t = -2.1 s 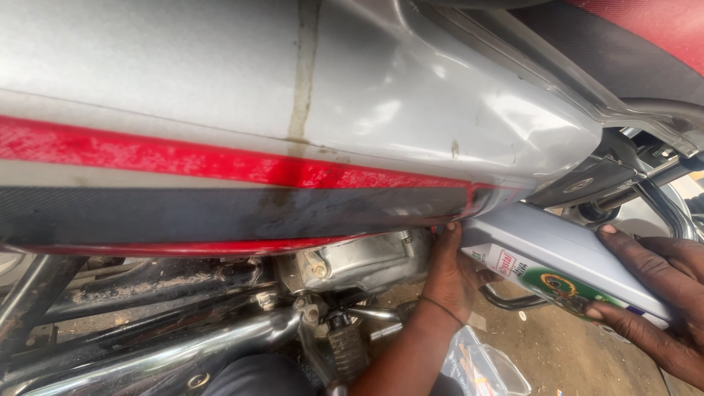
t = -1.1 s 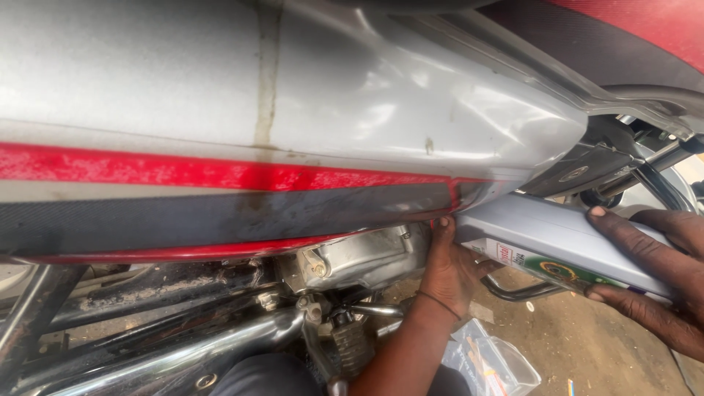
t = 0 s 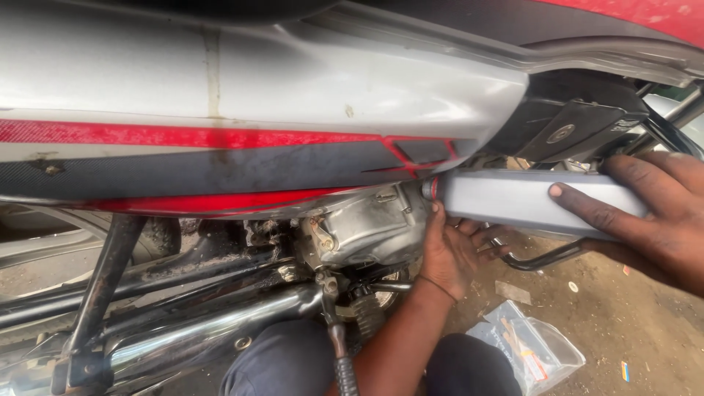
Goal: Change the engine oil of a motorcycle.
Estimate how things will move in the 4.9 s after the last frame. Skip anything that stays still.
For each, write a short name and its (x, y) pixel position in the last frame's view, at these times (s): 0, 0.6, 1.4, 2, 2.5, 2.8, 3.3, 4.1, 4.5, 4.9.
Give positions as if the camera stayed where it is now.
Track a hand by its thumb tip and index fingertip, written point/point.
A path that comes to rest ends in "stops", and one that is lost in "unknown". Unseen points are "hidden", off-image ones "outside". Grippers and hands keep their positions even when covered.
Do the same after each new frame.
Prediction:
grey engine oil bottle: (539, 202) (549, 195) (554, 189) (556, 184) (554, 186) (541, 203) (528, 214) (491, 261) (507, 318) (482, 311)
left hand: (431, 201)/(482, 195) (446, 209)/(484, 194) (436, 208)/(478, 193) (433, 205)/(480, 191) (433, 200)/(479, 189) (436, 196)/(479, 191) (461, 205)/(469, 200) (471, 240)/(457, 221) (446, 362)/(448, 314) (424, 352)/(428, 297)
right hand: (588, 255)/(544, 187) (609, 220)/(547, 202) (600, 235)/(543, 219) (605, 234)/(529, 214) (599, 222)/(545, 201) (585, 246)/(562, 196) (570, 258)/(574, 195) (470, 281)/(507, 242) (500, 343)/(517, 308) (444, 292)/(452, 260)

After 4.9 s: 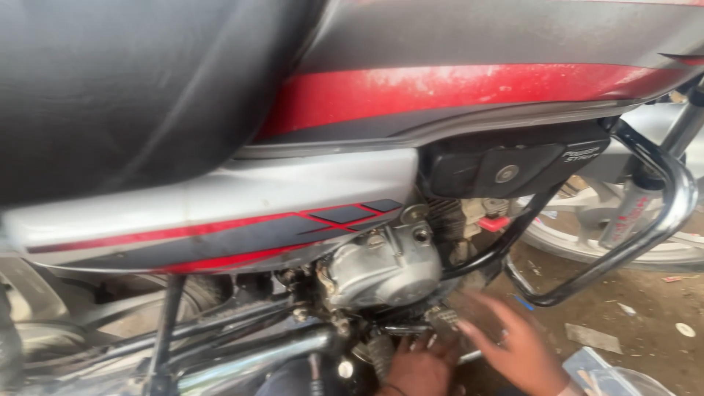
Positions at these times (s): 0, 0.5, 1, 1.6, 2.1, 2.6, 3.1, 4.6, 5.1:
grey engine oil bottle: (534, 370) (501, 380) stops
oil filler cap with dipstick: hidden (416, 279) (457, 304) (456, 223) (426, 228) (430, 227) (422, 215) (427, 227) (430, 229)
left hand: (459, 394)/(460, 336) (473, 376)/(469, 330) (471, 384)/(467, 331) (472, 360)/(468, 327) (469, 354)/(471, 326) (470, 351)/(475, 322) (468, 344)/(472, 320) (422, 369)/(406, 357) (425, 365)/(415, 358)
right hand: (465, 328)/(472, 295) (405, 289)/(414, 266) (449, 315)/(459, 289) (454, 218)/(461, 213) (425, 228)/(428, 220) (425, 235)/(428, 222) (406, 224)/(419, 220) (433, 245)/(429, 214) (423, 240)/(441, 233)

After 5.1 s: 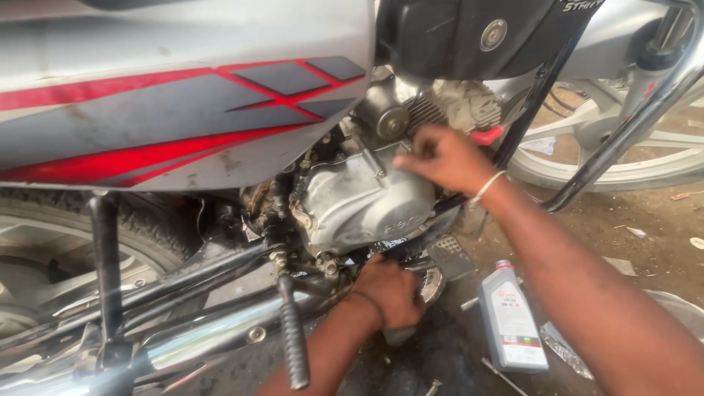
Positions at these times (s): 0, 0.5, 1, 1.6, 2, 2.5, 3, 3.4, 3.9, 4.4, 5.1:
oil filler cap with dipstick: (407, 153) (403, 145) (407, 147) (407, 151) (407, 154) (400, 147) (398, 149) (403, 156) (394, 160) (393, 163) (385, 160)
left hand: (418, 305)/(407, 302) (418, 307)/(407, 297) (419, 307)/(413, 298) (420, 305)/(412, 293) (423, 300)/(414, 292) (417, 299)/(411, 292) (423, 296)/(414, 291) (424, 295)/(418, 286) (421, 271)/(414, 264) (414, 280)/(412, 275) (403, 284)/(407, 273)
right hand: (400, 165)/(421, 157) (390, 146)/(402, 149) (403, 143)/(404, 144) (403, 155)/(409, 146) (409, 151)/(399, 138) (387, 151)/(415, 146) (395, 151)/(414, 158) (394, 154)/(408, 154) (391, 155)/(409, 161) (388, 155)/(408, 162) (382, 151)/(402, 163)

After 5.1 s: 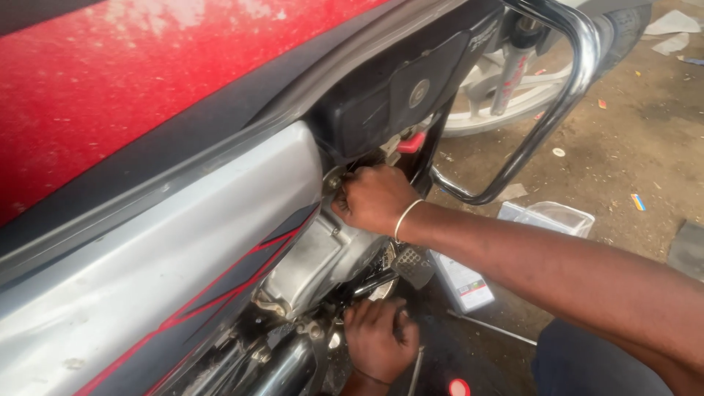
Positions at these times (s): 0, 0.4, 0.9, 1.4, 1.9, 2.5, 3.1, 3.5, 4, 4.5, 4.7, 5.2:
oil filler cap with dipstick: (339, 201) (342, 202) (353, 198) (353, 198) (353, 198) (353, 198) hidden hidden hidden hidden hidden hidden
round metal oil drain pan: (374, 286) (374, 286) (374, 286) (407, 284) (524, 252) (571, 242) stops
T-handle socket wrench: (497, 329) (497, 329) (497, 329) (497, 329) (497, 329) (497, 329) (554, 315) (548, 351) (488, 306) (471, 268) (452, 276) outside
silver tubular socket spanner: (429, 264) (429, 264) (429, 264) (429, 264) (429, 264) (429, 264) (429, 264) (429, 264) (429, 264) (438, 247) (442, 254) outside
slim metal spanner: (416, 372) (416, 372) (416, 372) (416, 372) (416, 372) (416, 372) (416, 372) (416, 372) (425, 369) (408, 393) outside outside
left hand: (401, 317)/(400, 304) (396, 322)/(397, 305) (397, 319)/(401, 307) (396, 331)/(405, 317) (396, 326)/(403, 314) (398, 326)/(407, 315) (386, 322)/(394, 318) (398, 349)/(397, 340) outside/(409, 373) outside outside outside/(424, 389)
right hand: (338, 199)/(359, 202) (338, 199)/(359, 198) (409, 294)/(410, 296) (442, 305)/(440, 306) (561, 296)/(561, 297) (561, 315)/(557, 313) (535, 348)/(534, 342) (565, 392)/(557, 381) (465, 302)/(448, 291) (446, 265)/(438, 261) (439, 264)/(437, 261) outside

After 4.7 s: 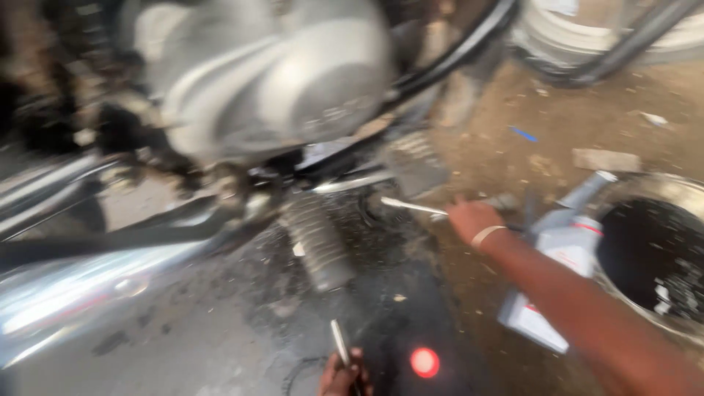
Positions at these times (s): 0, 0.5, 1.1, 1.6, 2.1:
T-handle socket wrench: (456, 216) (332, 366) outside (242, 325) (286, 291)
silver tubular socket spanner: (468, 209) (330, 351) outside (232, 322) (272, 324)
slim metal spanner: (342, 348) (325, 356) outside (238, 318) (279, 314)
black toothed clutch plate ring: (308, 379) (308, 379) (317, 392) (434, 231) (380, 210)
left hand: (354, 363)/(356, 352) (351, 347)/(362, 339) outside (267, 349)/(271, 342) (315, 316)/(308, 351)
right hand: (456, 215)/(455, 212) (355, 377)/(344, 348) (326, 385)/(322, 370) (440, 229)/(442, 220) (396, 191)/(397, 177)

